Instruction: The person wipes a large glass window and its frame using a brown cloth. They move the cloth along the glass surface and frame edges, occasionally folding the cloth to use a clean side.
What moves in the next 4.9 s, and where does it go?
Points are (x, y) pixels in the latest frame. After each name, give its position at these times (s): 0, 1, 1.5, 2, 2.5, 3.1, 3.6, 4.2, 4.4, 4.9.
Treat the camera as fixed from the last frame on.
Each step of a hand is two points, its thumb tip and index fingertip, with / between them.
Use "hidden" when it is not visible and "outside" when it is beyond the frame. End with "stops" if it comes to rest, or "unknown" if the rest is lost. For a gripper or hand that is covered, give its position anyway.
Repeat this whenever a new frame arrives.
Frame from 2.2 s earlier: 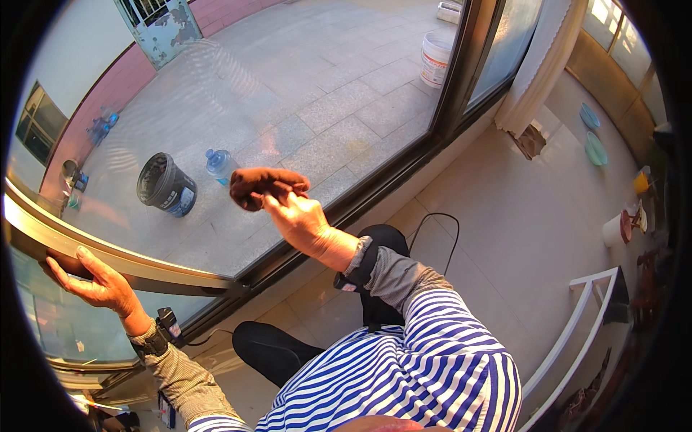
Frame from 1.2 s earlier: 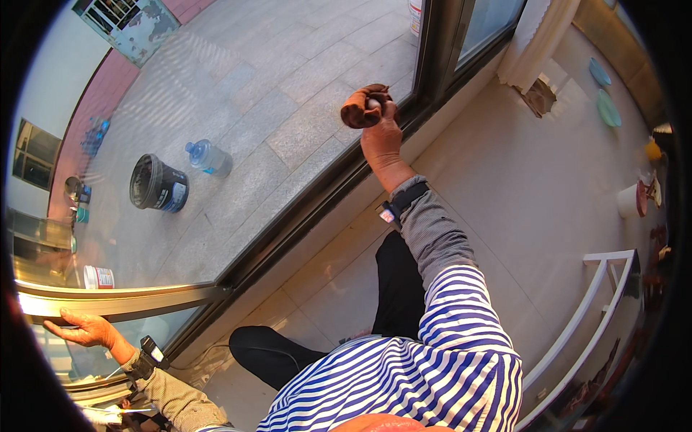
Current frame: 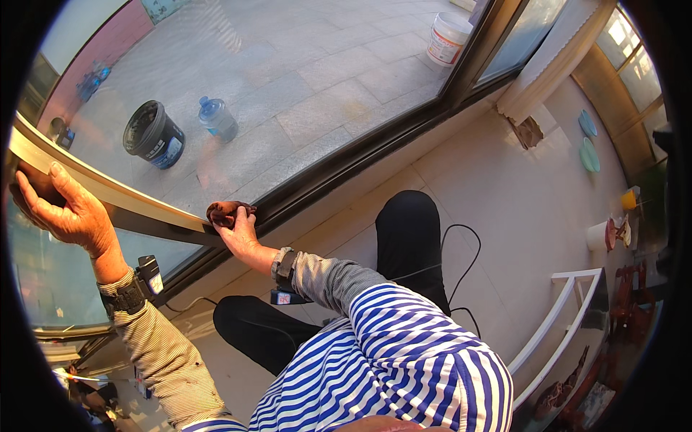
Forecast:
brown cloth: (228, 213) (309, 175) (405, 119) (428, 109) (364, 144) (255, 210) (249, 271) (195, 293) (194, 262) (148, 243)
left hand: (53, 160)/(26, 168) (39, 178)/(28, 182) unknown
right hand: (212, 221)/(233, 207) (302, 170)/(314, 176) (405, 123)/(409, 125) (419, 113)/(431, 110) (351, 156)/(362, 144) (249, 226)/(253, 211) (270, 264)/(251, 249) (349, 225)/(337, 214) (381, 194)/(378, 186) (381, 199)/(378, 191)

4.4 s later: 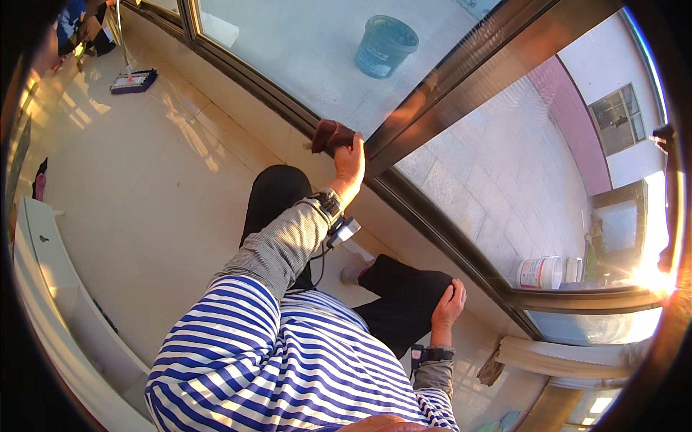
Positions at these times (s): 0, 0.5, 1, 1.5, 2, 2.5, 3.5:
brown cloth: (332, 136) (399, 105) (468, 42) outside (390, 129) (439, 71) outside
left hand: (360, 136)/(354, 136) (435, 140)/(416, 103) unknown
right hand: (450, 285)/(453, 280) (444, 286)/(447, 281) (438, 277)/(442, 274) (439, 278)/(443, 273) (439, 275)/(444, 271) (438, 274)/(442, 270) (443, 283)/(448, 278)

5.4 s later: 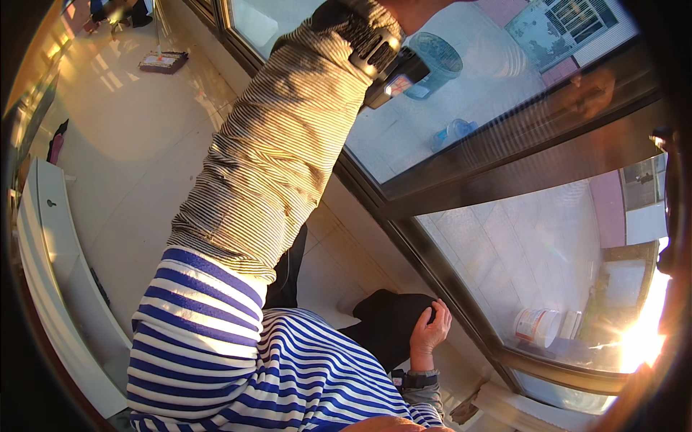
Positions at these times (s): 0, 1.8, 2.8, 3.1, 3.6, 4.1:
brown cloth: hidden hidden (271, 46) (295, 11) (301, 70) (264, 69)
right hand: (429, 310)/(433, 305) (429, 305)/(431, 301) (410, 283)/(414, 279) (411, 281)/(414, 279) (300, 288)/(301, 279) (291, 314)/(282, 307)

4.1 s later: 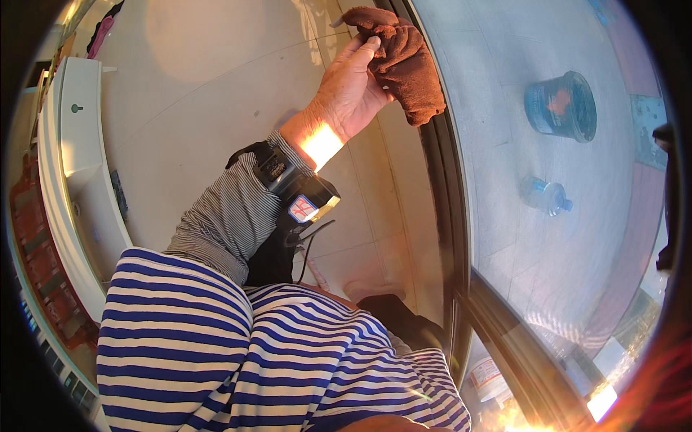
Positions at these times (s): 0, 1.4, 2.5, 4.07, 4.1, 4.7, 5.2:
brown cloth: (402, 63) outside hidden hidden hidden (443, 42) (421, 89)
small folding stool: (316, 274) hidden hidden hidden hidden (283, 215) (283, 215)
left hand: (372, 33)/(387, 26) outside unknown
right hand: (303, 305)/(297, 289) (395, 295)/(400, 291) (393, 290)/(397, 287) (392, 289)/(395, 288) (392, 289)/(395, 288) (390, 293)/(394, 290) (388, 296)/(392, 295)

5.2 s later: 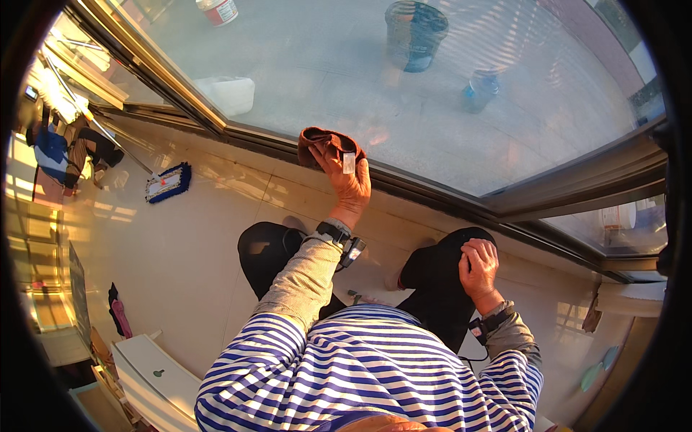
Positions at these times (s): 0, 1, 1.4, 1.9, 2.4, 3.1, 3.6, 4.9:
brown cloth: (330, 148) hidden hidden (635, 109) (495, 172) (220, 70) (229, 131) (478, 208)
right hand: (466, 254)/(465, 250) (462, 255)/(463, 253) (458, 254)/(460, 252) (458, 253)/(461, 251) (465, 255)/(467, 253) (474, 253)/(473, 249) (478, 252)/(476, 247) (483, 260)/(482, 257)

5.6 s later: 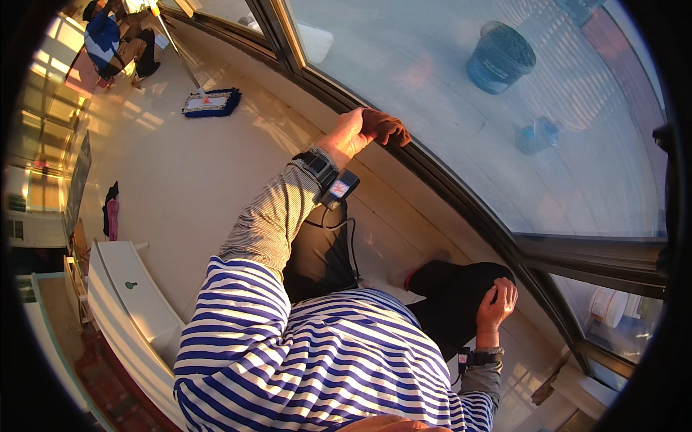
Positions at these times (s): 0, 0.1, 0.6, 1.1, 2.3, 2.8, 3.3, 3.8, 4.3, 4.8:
brown cloth: (383, 127) (359, 111) (302, 75) (367, 124) (477, 243) (453, 246) (480, 270) (480, 299) (514, 312) (510, 306)
small folding stool: (363, 286) (363, 286) (363, 286) (363, 286) (363, 286) (344, 265) (375, 305) (393, 316) (397, 320) (400, 323)
left hand: (364, 109)/(371, 110) (341, 94)/(349, 94) (305, 66)/(288, 67) (374, 115)/(359, 107) (482, 220)/(485, 223) (460, 240)/(462, 230) (485, 264)/(486, 254) (488, 294)/(489, 280) (521, 310)/(523, 296) (517, 303)/(515, 289)
right hand: (496, 287)/(496, 282) (496, 286)/(497, 281) (493, 288)/(494, 283) (483, 288)/(486, 286) (445, 306)/(447, 299) (366, 306)/(366, 300) (393, 333)/(388, 327) (425, 361)/(419, 353) (430, 352)/(428, 345) (429, 354)/(424, 349)

